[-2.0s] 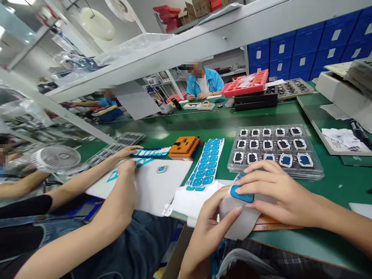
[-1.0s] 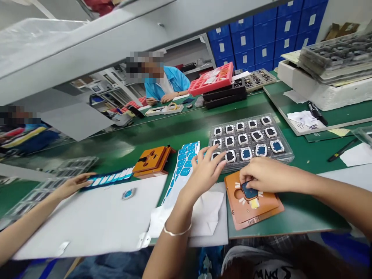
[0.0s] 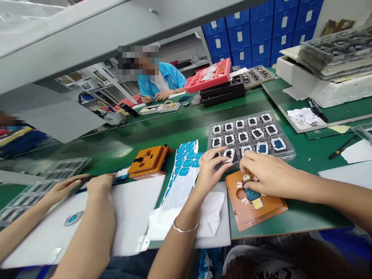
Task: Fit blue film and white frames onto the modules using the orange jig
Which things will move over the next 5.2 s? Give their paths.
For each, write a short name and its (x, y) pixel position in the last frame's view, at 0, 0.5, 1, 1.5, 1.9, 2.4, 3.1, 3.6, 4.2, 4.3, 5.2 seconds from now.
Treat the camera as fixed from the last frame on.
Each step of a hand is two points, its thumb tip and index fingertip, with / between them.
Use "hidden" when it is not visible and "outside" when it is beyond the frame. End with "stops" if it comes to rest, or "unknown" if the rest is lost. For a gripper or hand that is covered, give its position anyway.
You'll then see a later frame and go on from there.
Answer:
white watch frame: (229, 156) (232, 167) (240, 154) (256, 179) (254, 179) (249, 181) (249, 182) (255, 181) (266, 172) (268, 173) hidden
blue film piece: (252, 193) (250, 192) (250, 192) (252, 193) (248, 188) (251, 183) (250, 184) (257, 182) (267, 171) (269, 172) hidden
white backing sheet with blue films: (185, 175) (185, 175) (185, 175) (185, 175) (185, 175) (185, 175) (185, 175) (185, 175) (189, 166) (190, 166) (183, 171)
left hand: (231, 162)/(232, 161) (232, 179)/(243, 169) (237, 205)/(242, 180) (252, 226)/(254, 203) (242, 215)/(245, 193) (250, 194)/(245, 170) (250, 195)/(246, 178) (254, 198)/(253, 172) (197, 163)/(177, 159) (199, 165)/(180, 158) (180, 151)/(186, 154)
right hand: (250, 179)/(246, 175) (232, 179)/(230, 168) (239, 169)/(244, 165) (263, 192)/(258, 181) (263, 189)/(256, 177) (258, 187)/(249, 177) (253, 191)/(252, 183) (256, 197)/(251, 171) (272, 183)/(259, 166) (273, 184)/(260, 166) (209, 164)/(199, 159)

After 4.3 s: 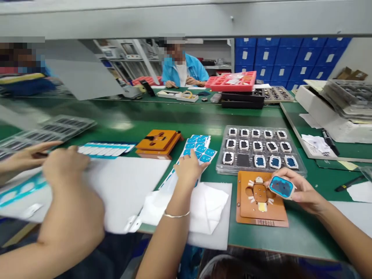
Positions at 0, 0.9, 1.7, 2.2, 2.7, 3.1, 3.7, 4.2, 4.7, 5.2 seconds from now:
white watch frame: (281, 187) hidden hidden (243, 156) stops
white watch frame: (228, 157) (228, 157) (228, 157) (228, 157) (228, 157) (226, 158) (246, 178) (271, 186) (269, 186) (267, 184)
blue film piece: (281, 187) hidden hidden (243, 156) stops
blue film piece: hidden hidden (200, 151) (256, 141) (260, 189) (259, 192) stops
white backing sheet with blue films: (198, 160) (197, 163) (200, 171) (198, 162) stops
left hand: (208, 162)/(190, 150) (201, 143)/(203, 147) (205, 154)/(209, 164) (189, 145)/(184, 145) (231, 167)/(229, 163) (229, 166)/(226, 164) (246, 186)/(245, 185) (257, 218)/(262, 198) (257, 226)/(262, 199) (256, 223)/(260, 192)
right hand: (290, 198)/(274, 178) (226, 163)/(218, 156) (212, 158)/(214, 150) (256, 141)/(260, 137) (263, 187)/(259, 184) (261, 186)/(266, 190) (262, 189)/(264, 182) (272, 178)/(262, 177) (270, 195)/(274, 185) (271, 195)/(267, 184)

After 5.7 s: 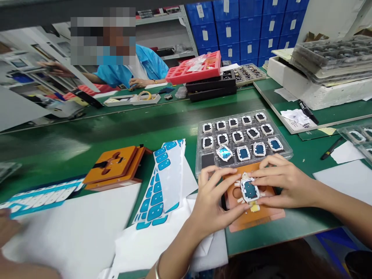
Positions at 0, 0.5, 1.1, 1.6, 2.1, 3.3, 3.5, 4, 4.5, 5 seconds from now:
white watch frame: (249, 190) (250, 190) (260, 183) (267, 161) (237, 181) (211, 231) (211, 232) (213, 232) (215, 232) (216, 233)
blue film piece: (250, 191) (250, 190) (259, 183) (267, 160) (238, 181) (215, 229) (215, 230) (217, 231) (219, 231) (220, 234)
white backing sheet with blue films: (170, 178) (170, 178) (170, 178) (175, 163) (169, 163) (170, 175) stops
left hand: (250, 205)/(244, 176) (249, 202)/(247, 179) (203, 171)/(202, 160) (191, 169)/(172, 160) (187, 161)/(181, 150) (221, 264)/(207, 209) (222, 243)/(205, 212) (223, 266)/(209, 213) (225, 268)/(216, 211) (226, 265)/(219, 210)
right hand: (256, 200)/(251, 189) (255, 200)/(255, 192) (267, 200)/(255, 169) (278, 166)/(260, 154) (246, 187)/(225, 173) (221, 210)/(191, 198) (222, 210)/(194, 195) (222, 211)/(193, 198) (221, 213)/(195, 203) (218, 221)/(195, 219)

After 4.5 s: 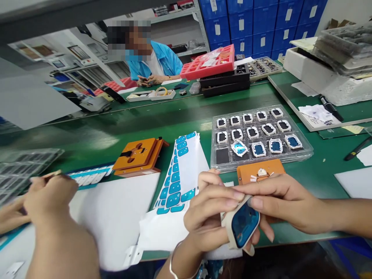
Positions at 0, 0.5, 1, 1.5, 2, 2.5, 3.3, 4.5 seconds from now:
white watch frame: (242, 222) (244, 224) (246, 224) (249, 223) (253, 218) (235, 195) (241, 138) hidden
blue film piece: (246, 222) (247, 225) (249, 224) (251, 224) (256, 219) (237, 195) (238, 139) hidden
white backing sheet with blue films: (188, 166) (188, 166) (188, 166) (188, 166) (188, 166) (188, 166) (188, 166) (207, 180)
left hand: (252, 258)/(243, 202) (253, 256)/(246, 201) (252, 240)/(250, 202) (257, 238)/(255, 203) (261, 243)/(258, 198) (229, 223)/(232, 176) (179, 145)/(166, 139) (202, 169)/(200, 148)
right hand: (249, 204)/(217, 193) (246, 212)/(219, 209) (244, 214)/(221, 209) (244, 215)/(234, 220) (245, 223)/(242, 211) (244, 217)/(227, 202) (245, 152)/(246, 149) (242, 154)/(235, 155)

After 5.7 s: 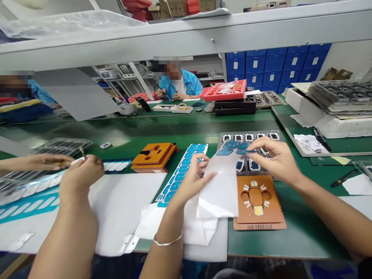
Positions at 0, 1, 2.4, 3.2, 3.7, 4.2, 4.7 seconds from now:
white watch frame: (278, 148) (278, 148) (278, 148) (263, 178) (268, 178) (265, 182) (264, 186)
blue film piece: (243, 147) (255, 198) stops
white backing sheet with blue films: (221, 180) (201, 173) stops
left hand: (216, 172)/(208, 163) (247, 199)/(250, 197) (254, 224)/(259, 201) (258, 238)/(261, 204) (257, 232)/(258, 204) (259, 233)/(260, 202) (256, 211)/(253, 188)
right hand: (249, 153)/(247, 154) (261, 187)/(256, 192) (286, 151)/(281, 151) (267, 180)/(262, 178) (275, 185)/(274, 180) (272, 191)/(271, 182) (269, 197)/(266, 185)

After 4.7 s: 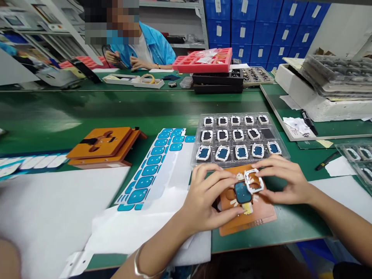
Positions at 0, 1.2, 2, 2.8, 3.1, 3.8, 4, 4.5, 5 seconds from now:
white watch frame: (253, 181) (250, 196) (267, 178) (270, 133) stops
blue film piece: (242, 192) (249, 197) (267, 177) (270, 133) stops
blue film piece: hidden hidden hidden hidden hidden (217, 171) (226, 167) (245, 178) (244, 187)
white backing sheet with blue films: (176, 164) (176, 164) (179, 155) (177, 160) (173, 158) (186, 181) (195, 181) (175, 159) (153, 173)
left hand: (244, 210)/(240, 183) (250, 238)/(255, 180) (183, 156)/(164, 148) (178, 160)/(162, 144) (176, 151)/(178, 142) (190, 178)/(211, 182) (194, 181)/(214, 174) (165, 162)/(128, 140) (224, 197)/(228, 185)
right hand: (259, 191)/(256, 179) (251, 209)/(250, 183) (276, 187)/(254, 168) (273, 134)/(271, 121) (244, 148)/(236, 136) (222, 176)/(206, 170) (228, 174)/(212, 173) (245, 183)/(243, 183) (249, 188)/(241, 190)

